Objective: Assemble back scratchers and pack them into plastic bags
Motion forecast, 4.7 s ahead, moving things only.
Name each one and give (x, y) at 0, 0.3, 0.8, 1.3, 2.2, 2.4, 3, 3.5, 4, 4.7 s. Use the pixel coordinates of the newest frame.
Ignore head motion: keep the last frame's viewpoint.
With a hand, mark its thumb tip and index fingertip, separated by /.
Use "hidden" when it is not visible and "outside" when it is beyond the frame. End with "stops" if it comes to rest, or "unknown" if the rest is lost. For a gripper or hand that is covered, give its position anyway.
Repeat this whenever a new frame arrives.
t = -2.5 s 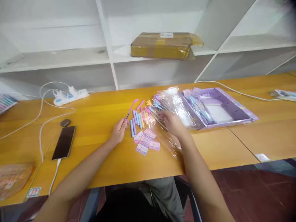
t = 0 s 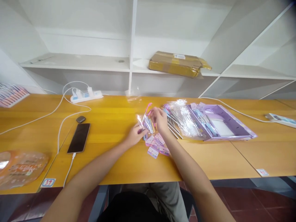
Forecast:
pink back scratcher: (144, 117) (142, 118) (142, 123) (159, 108) (151, 135) (159, 128) (151, 124) (153, 125) (153, 125) (145, 120)
clear plastic bag: (140, 111) (138, 106) (139, 110) (128, 114) (133, 114) (136, 116) (133, 117) (126, 117) (129, 116) (125, 114)
left hand: (149, 131)/(146, 133) (149, 130)/(146, 133) (151, 130)/(146, 134) (136, 117)/(133, 122) (145, 124)/(143, 126) (145, 125)/(144, 122) (144, 122)/(141, 122) (138, 117)/(135, 122) (139, 118)/(136, 122) (134, 114)/(132, 117)
right hand: (152, 107)/(151, 113) (144, 119)/(144, 123) (142, 122)/(141, 122) (161, 110)/(156, 109) (151, 128)/(148, 127) (154, 124)/(152, 124) (149, 127)/(151, 123) (155, 128)/(153, 130) (155, 127)/(152, 128) (157, 127)/(154, 123)

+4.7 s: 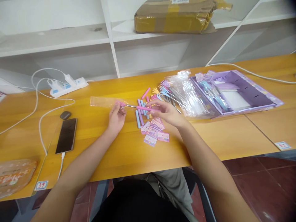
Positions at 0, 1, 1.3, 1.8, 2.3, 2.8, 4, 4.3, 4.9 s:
pink back scratcher: (133, 107) (122, 109) (122, 107) (122, 106) (124, 104) (126, 106) (134, 126) (130, 133) (130, 146)
clear plastic bag: (109, 103) (114, 105) (117, 104) (120, 105) (120, 100) (121, 101) (133, 123) (131, 132) (131, 149)
left hand: (120, 101)/(119, 105) (138, 113)/(138, 115) (138, 113)/(139, 118) (136, 110)/(135, 114) (142, 115)/(139, 119) (146, 122)/(142, 120) (125, 103)/(126, 106) (126, 103)/(125, 109) (137, 111)/(135, 112)
right hand: (149, 113)/(146, 107) (140, 122)/(139, 108) (137, 118)/(138, 113) (144, 120)/(141, 108) (141, 117)/(143, 116) (140, 117)/(142, 114) (145, 153)/(147, 148) (146, 135)/(147, 132) (151, 127)/(152, 124)

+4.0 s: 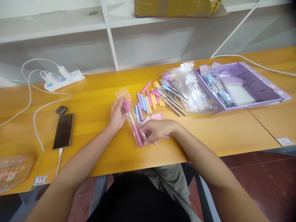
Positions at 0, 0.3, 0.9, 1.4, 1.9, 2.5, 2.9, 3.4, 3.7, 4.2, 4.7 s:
pink back scratcher: (133, 122) (129, 129) (129, 142) (131, 150) (132, 151) (134, 153) (134, 153) (135, 152) (135, 152) (134, 152) (137, 149)
clear plastic bag: (132, 119) (130, 127) (130, 145) (132, 151) (133, 153) (135, 153) (135, 153) (136, 152) (136, 152) (136, 152) (139, 149)
pink and purple label card: hidden hidden (146, 121) (150, 115) (149, 109) (143, 109) (142, 109) (141, 111) (141, 112) stops
left hand: (123, 97)/(124, 100) (125, 98)/(124, 104) (136, 106)/(135, 107) (139, 108)/(136, 116) (139, 109)/(137, 115) (144, 116)/(142, 114) (145, 119)/(141, 116) (145, 117)/(142, 115) (145, 117)/(143, 115) (145, 115)/(143, 113) (146, 120)/(145, 109)
right hand: (145, 150)/(147, 144) (146, 131)/(146, 128) (151, 122)/(151, 119) (150, 116)/(150, 111) (151, 104)/(152, 103) (142, 109)/(143, 100) (142, 110)/(143, 102) (142, 112)/(142, 100) (144, 111)/(142, 101) (145, 107)/(143, 103) (146, 104)/(147, 100)

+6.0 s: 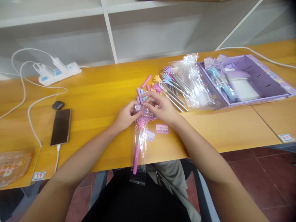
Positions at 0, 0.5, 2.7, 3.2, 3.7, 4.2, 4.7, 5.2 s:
pink back scratcher: (138, 144) (140, 145) hidden (224, 84) stops
clear plastic bag: (140, 145) (141, 146) hidden (223, 82) stops
pink and purple label card: (141, 109) (141, 108) hidden (207, 58) stops
telescopic metal rod with blue claw: hidden (175, 89) (175, 89) (175, 89) (175, 89) (175, 89) (199, 75) (186, 81)
left hand: (144, 113)/(141, 107) (141, 109)/(140, 108) (130, 98)/(129, 102) (131, 102)/(128, 103) (134, 112)/(135, 108) (131, 111)/(132, 103) (135, 108)/(137, 109) (139, 109)/(141, 108)

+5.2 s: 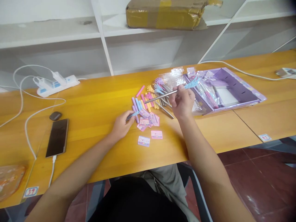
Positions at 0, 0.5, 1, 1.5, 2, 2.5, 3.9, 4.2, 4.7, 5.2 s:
telescopic metal rod with blue claw: (171, 93) (162, 100) (160, 100) (160, 100) (158, 100) (153, 103) (143, 107) (143, 107) (142, 107) (141, 106)
right hand: (185, 82)/(173, 91) (171, 88)/(163, 97) (168, 89)/(162, 97) (166, 91)/(160, 98) (165, 92)/(159, 99) (155, 96)/(151, 104) (141, 105)/(139, 111) (141, 106)/(138, 112) (139, 107)/(136, 112) (137, 106)/(135, 113)

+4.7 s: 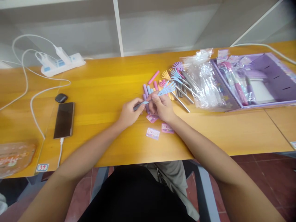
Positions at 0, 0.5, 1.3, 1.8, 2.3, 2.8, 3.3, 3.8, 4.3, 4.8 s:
blue handle grip: (141, 104) (141, 103) (136, 115) (83, 132) (91, 135) (98, 132) (138, 130) (140, 133) (138, 132) (119, 117)
telescopic metal rod with blue claw: (157, 95) (156, 94) (158, 113) (179, 126) (181, 134) (182, 131) (167, 129) (159, 133) (156, 133) (156, 118)
left hand: (146, 104)/(144, 107) (145, 104)/(143, 106) (138, 118)/(138, 116) (81, 134)/(86, 128) (88, 139)/(91, 133) (91, 136)/(98, 130) (129, 136)/(138, 131) (139, 137)/(138, 135) (135, 135)/(135, 135) (113, 119)/(114, 122)
right hand: (153, 94)/(148, 101) (151, 93)/(146, 101) (168, 113)/(163, 111) (282, 119)/(269, 118) (274, 132)/(270, 131) (268, 130)/(266, 131) (193, 131)/(184, 130) (168, 135)/(165, 136) (163, 136)/(164, 138) (191, 120)/(184, 121)

